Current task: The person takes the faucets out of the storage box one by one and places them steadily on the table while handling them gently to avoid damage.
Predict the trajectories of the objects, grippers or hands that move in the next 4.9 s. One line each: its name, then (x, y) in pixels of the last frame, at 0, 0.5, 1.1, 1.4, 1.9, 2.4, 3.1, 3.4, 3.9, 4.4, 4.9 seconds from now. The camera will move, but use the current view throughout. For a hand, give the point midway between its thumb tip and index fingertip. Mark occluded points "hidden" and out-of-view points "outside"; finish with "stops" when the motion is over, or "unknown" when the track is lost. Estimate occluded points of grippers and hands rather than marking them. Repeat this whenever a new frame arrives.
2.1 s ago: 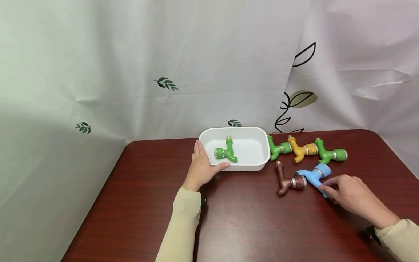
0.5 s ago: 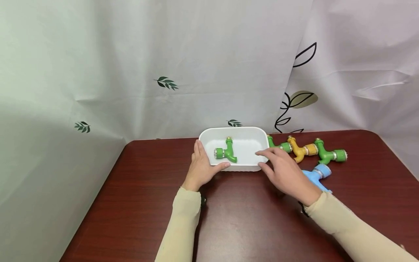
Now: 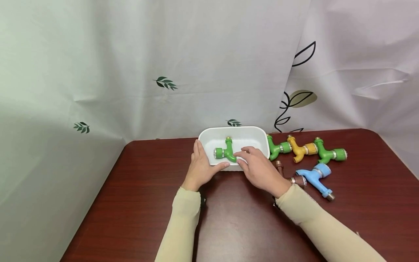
green plastic faucet: (227, 151) (227, 151) (227, 151) (228, 153) (230, 151) (238, 149) (236, 146) (236, 144) (236, 144) (241, 144) (249, 146)
right hand: (233, 159) (222, 164) (221, 166) (227, 172) (227, 161) (234, 152) (236, 147) (236, 146) (237, 145) (243, 147) (252, 149)

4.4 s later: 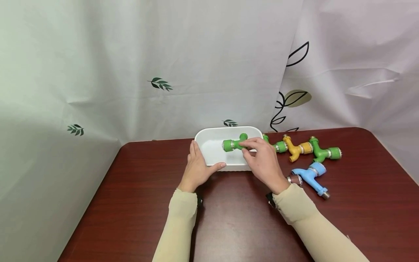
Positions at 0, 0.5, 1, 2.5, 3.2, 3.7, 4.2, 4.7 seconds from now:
green plastic faucet: (237, 144) (244, 146) (251, 147) (290, 154) (315, 158) (323, 163) (331, 169) (337, 173)
right hand: (239, 147) (247, 149) (255, 152) (301, 161) (330, 166) (339, 173) (350, 178) (356, 181)

